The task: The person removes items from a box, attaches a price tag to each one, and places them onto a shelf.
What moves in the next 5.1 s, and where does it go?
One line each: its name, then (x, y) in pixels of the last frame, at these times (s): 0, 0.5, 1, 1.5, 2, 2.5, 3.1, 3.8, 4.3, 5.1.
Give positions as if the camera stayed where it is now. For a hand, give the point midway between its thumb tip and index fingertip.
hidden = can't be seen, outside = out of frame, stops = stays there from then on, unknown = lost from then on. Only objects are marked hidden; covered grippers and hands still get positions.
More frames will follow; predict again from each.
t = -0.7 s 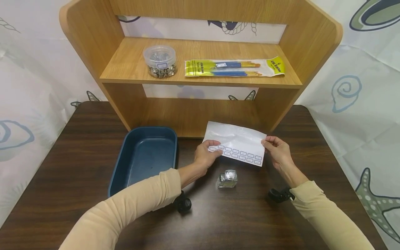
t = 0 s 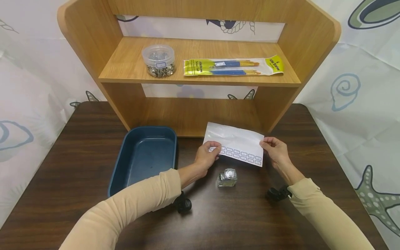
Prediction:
white sheet of price labels: (234, 144) (236, 147) (241, 152) stops
small blue-bordered price sticker: (223, 149) (224, 149) (211, 150) (214, 151) (223, 163) (229, 175) (229, 184) stops
left hand: (215, 147) (217, 151) (203, 151) (205, 152) (214, 162) (220, 175) (219, 184) stops
right hand: (255, 142) (258, 142) (261, 145) (261, 145) (238, 154) (229, 174) (228, 183) stops

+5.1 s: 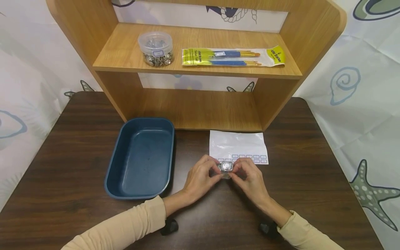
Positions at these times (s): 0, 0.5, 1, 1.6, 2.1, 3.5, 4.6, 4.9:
small glass perfume bottle: (226, 170) (225, 171) (226, 171) (226, 172) (226, 172) (224, 155) (207, 118) (207, 118)
left hand: (216, 175) (216, 170) (217, 170) (218, 170) (217, 171) (214, 153) (199, 115) (199, 115)
right hand: (226, 174) (228, 173) (248, 150) (290, 98) (284, 95) stops

